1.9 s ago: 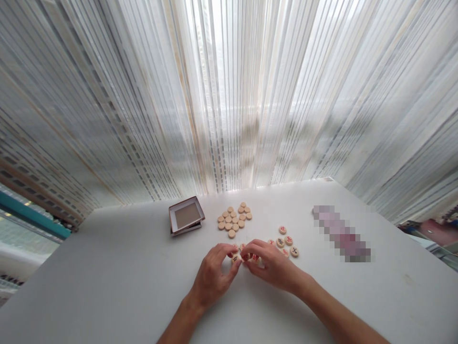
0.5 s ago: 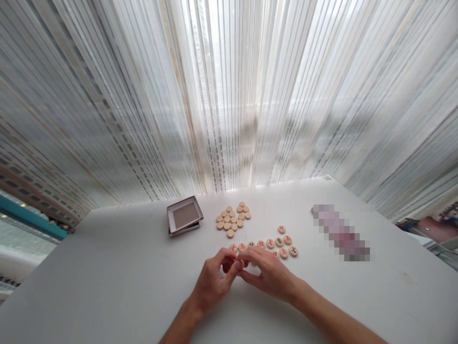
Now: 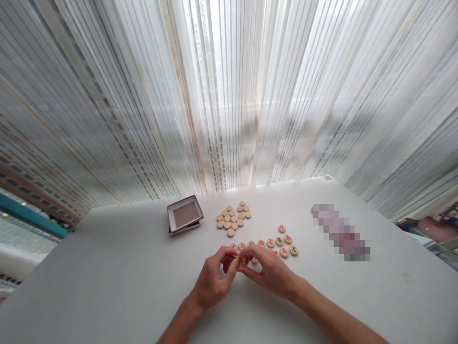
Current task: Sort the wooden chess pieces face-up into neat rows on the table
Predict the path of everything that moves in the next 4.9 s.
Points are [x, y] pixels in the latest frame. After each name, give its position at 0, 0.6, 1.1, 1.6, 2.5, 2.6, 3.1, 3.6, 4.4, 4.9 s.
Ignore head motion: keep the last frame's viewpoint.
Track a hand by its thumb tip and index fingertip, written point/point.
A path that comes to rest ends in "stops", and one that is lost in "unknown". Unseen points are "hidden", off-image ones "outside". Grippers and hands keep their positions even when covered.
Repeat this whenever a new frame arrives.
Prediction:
right hand: [241, 268]/[241, 262] [244, 261]/[241, 256] [243, 255]/[241, 253] [242, 258]/[247, 254] [242, 258]/[245, 253] [243, 259]/[243, 253] [241, 267]/[237, 260] [243, 265]/[237, 254] [243, 268]/[233, 259] [244, 265]/[234, 254]

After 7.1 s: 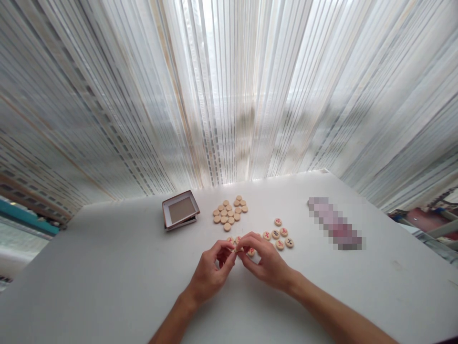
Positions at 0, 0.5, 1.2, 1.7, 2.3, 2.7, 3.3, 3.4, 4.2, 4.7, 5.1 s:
round wooden chess piece with red character: [236, 248] [255, 225] [271, 219] [270, 222] stops
left hand: [236, 255]/[236, 250] [231, 250]/[232, 249] [230, 250]/[231, 250] [230, 250]/[231, 249] [232, 251]/[232, 251] [231, 251]/[231, 251] [229, 249]/[230, 249] [225, 245]/[226, 245] [216, 246]/[232, 228] stops
right hand: [243, 255]/[238, 253] [255, 232]/[250, 229] [272, 217]/[269, 217] [270, 219]/[268, 218] [269, 221]/[268, 220] [275, 217]/[273, 218] [279, 218]/[277, 220] [279, 216]/[277, 219] [248, 243]/[244, 243] stops

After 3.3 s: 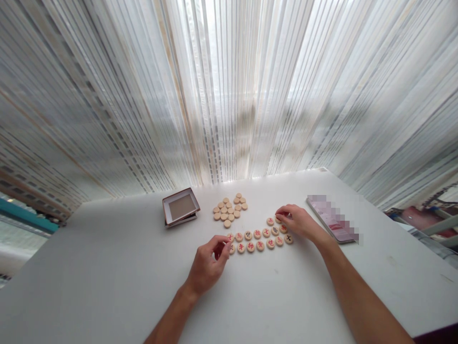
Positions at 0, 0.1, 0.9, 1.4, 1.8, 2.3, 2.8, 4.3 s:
round wooden chess piece with black character: [228, 224] [228, 224] [226, 224] [226, 225] [224, 225] [219, 232] [234, 237] [236, 242]
left hand: [230, 245]/[230, 245] [225, 241]/[226, 241] [217, 242]/[232, 225] [217, 243]/[231, 225] [219, 240]/[229, 225] [220, 238]/[224, 230] [230, 247]/[236, 240] [235, 246]/[237, 240]
right hand: [278, 215]/[277, 218] [279, 213]/[277, 216] [248, 239]/[244, 239] [247, 239]/[244, 240] [247, 239]/[243, 240] [247, 240]/[244, 241] [244, 246]/[238, 243] [238, 253]/[234, 243]

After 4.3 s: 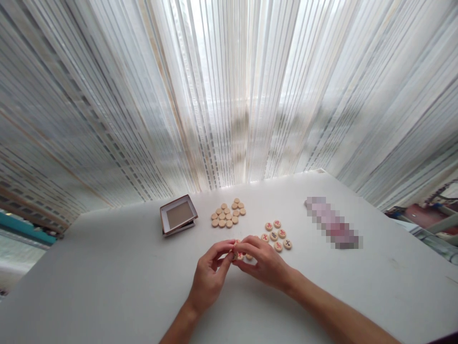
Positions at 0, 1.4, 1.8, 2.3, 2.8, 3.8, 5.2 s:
round wooden chess piece with black character: [233, 249] [228, 248] [224, 246] [222, 245] [229, 249] [234, 255] [232, 257]
left hand: [232, 254]/[235, 247] [233, 251]/[233, 248] [225, 246]/[229, 240] [223, 247]/[222, 241] [231, 255]/[231, 244] [235, 266]/[239, 249] [230, 257]/[232, 255]

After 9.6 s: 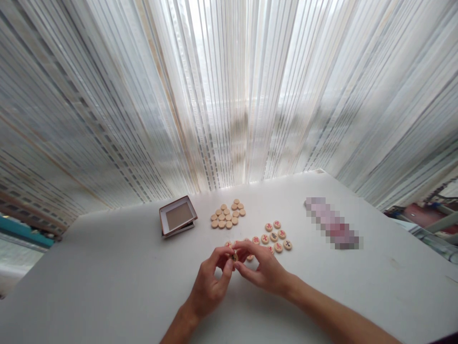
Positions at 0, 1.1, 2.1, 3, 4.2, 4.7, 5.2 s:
round wooden chess piece with black character: [235, 256] [264, 212] [260, 230] hidden hidden [261, 229] [261, 229]
round wooden chess piece: [214, 224] [214, 224] [214, 224] [215, 224] [214, 241] [230, 247] [236, 251]
left hand: [232, 261]/[235, 254] [232, 264]/[234, 253] [229, 261]/[232, 253] [216, 243]/[219, 227] [217, 244]/[217, 241] [227, 253]/[230, 251] [232, 259]/[238, 251]
right hand: [238, 266]/[232, 249] [265, 214]/[263, 211] [260, 224]/[258, 225] [245, 242]/[244, 244] [244, 250]/[239, 249] [242, 256]/[235, 252] [242, 256]/[235, 250]

